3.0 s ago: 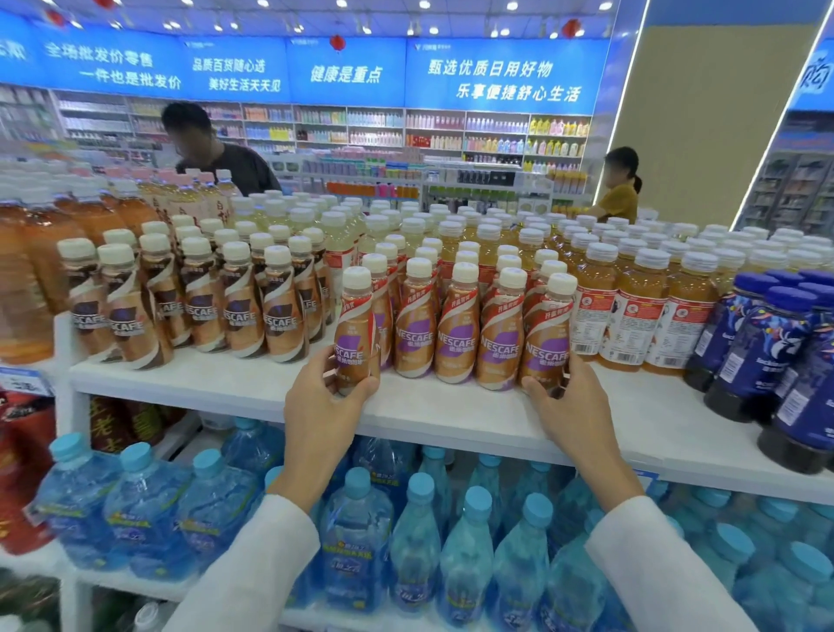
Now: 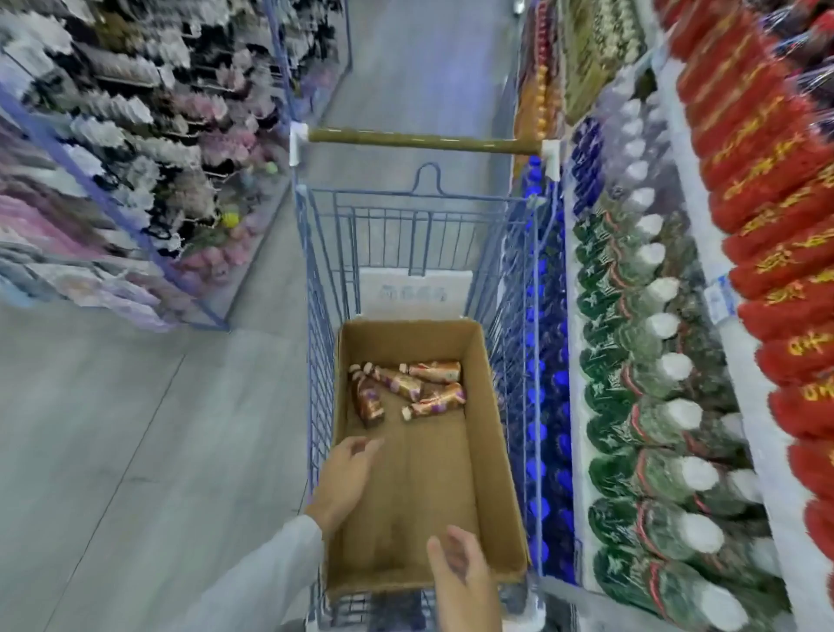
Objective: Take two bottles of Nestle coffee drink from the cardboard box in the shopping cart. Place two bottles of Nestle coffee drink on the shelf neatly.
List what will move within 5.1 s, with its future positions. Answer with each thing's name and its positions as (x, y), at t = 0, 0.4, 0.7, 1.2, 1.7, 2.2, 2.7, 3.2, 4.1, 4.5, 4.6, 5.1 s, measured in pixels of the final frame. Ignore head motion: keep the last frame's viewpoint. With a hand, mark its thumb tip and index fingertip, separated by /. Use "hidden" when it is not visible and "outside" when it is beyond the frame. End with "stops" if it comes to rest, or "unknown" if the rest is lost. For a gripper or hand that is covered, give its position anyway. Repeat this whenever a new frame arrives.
purple-label Nescafe coffee bottle: (367, 396) (367, 396) (365, 385) (371, 410) (345, 443) (360, 420) (427, 501) outside hidden hidden hidden hidden
purple-label Nescafe coffee bottle: (395, 382) (395, 382) (395, 382) (395, 382) (386, 381) (404, 385) (539, 522) hidden hidden hidden hidden hidden
left hand: (382, 439)/(378, 441) (382, 391)/(360, 403) (383, 401)/(350, 399) (392, 420)/(370, 409) (370, 444)/(332, 444) (390, 429)/(346, 411) (472, 566)/(446, 491) unknown

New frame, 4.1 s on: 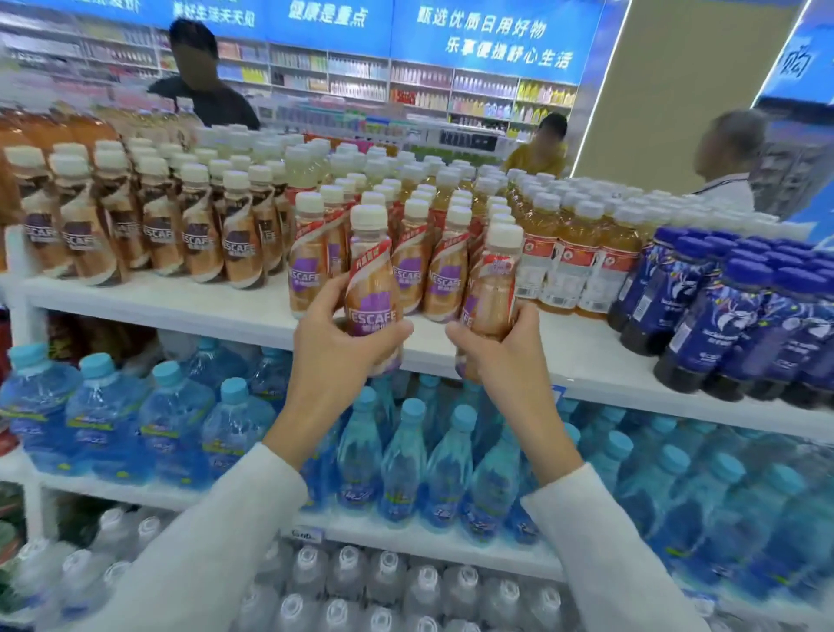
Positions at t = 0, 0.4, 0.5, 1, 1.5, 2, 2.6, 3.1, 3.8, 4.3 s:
purple-label Nescafe coffee bottle: (373, 289) (398, 278) (401, 281) (401, 283) (404, 284) (400, 281) (361, 271) stops
purple-label Nescafe coffee bottle: (490, 300) (488, 291) (488, 291) (488, 292) (473, 293) (446, 288) (405, 275) stops
left hand: (415, 320)/(374, 276) (430, 304)/(390, 258) (430, 307)/(391, 262) (414, 330)/(387, 282) (413, 330)/(389, 284) (409, 324)/(377, 290) (370, 311)/(338, 283) (370, 310)/(336, 285) (359, 306)/(330, 282) (313, 291)/(292, 267)
right hand: (448, 322)/(486, 306) (449, 308)/(490, 294) (449, 307)/(491, 292) (450, 319)/(503, 298) (450, 332)/(484, 303) (422, 331)/(453, 303) (384, 313)/(414, 288) stops

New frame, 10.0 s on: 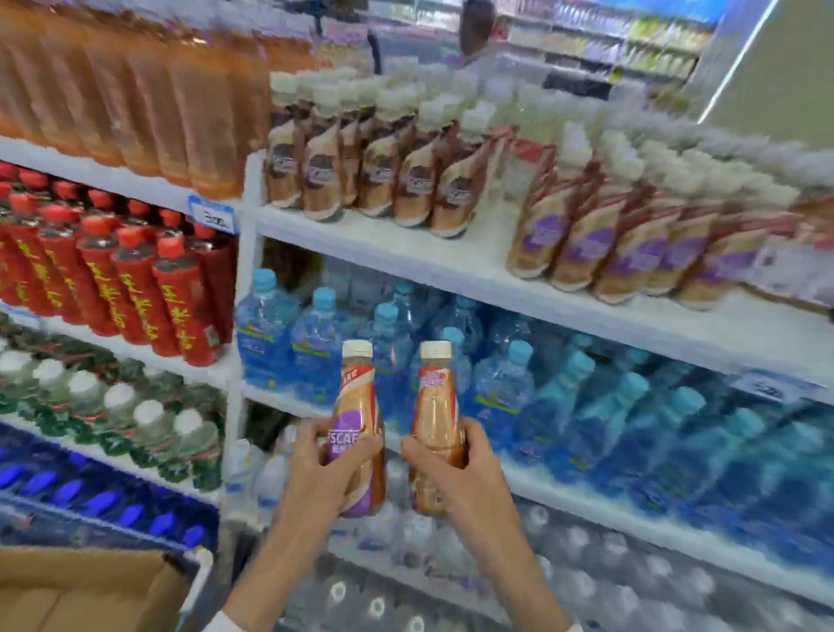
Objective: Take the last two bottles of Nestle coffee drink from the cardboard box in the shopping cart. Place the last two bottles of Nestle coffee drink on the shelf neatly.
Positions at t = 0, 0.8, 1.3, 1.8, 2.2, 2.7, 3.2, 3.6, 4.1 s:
purple-label Nescafe coffee bottle: (356, 429) (743, 263) (715, 269) (709, 272) (710, 270) (697, 264) (691, 257) stops
purple-label Nescafe coffee bottle: (435, 427) (822, 278) (795, 283) (766, 283) (762, 281) (753, 274) (738, 271) stops
left hand: (386, 442)/(362, 434) (784, 293)/(718, 257) (742, 310)/(684, 260) (718, 326)/(676, 275) (717, 324)/(675, 275) (698, 320)/(664, 276) (690, 311)/(661, 282) stops
right hand: (414, 442)/(436, 428) (778, 284)/(803, 276) (744, 301)/(788, 283) (730, 327)/(762, 293) (729, 329)/(760, 295) (716, 322)/(760, 294) (709, 313)/(749, 287) stops

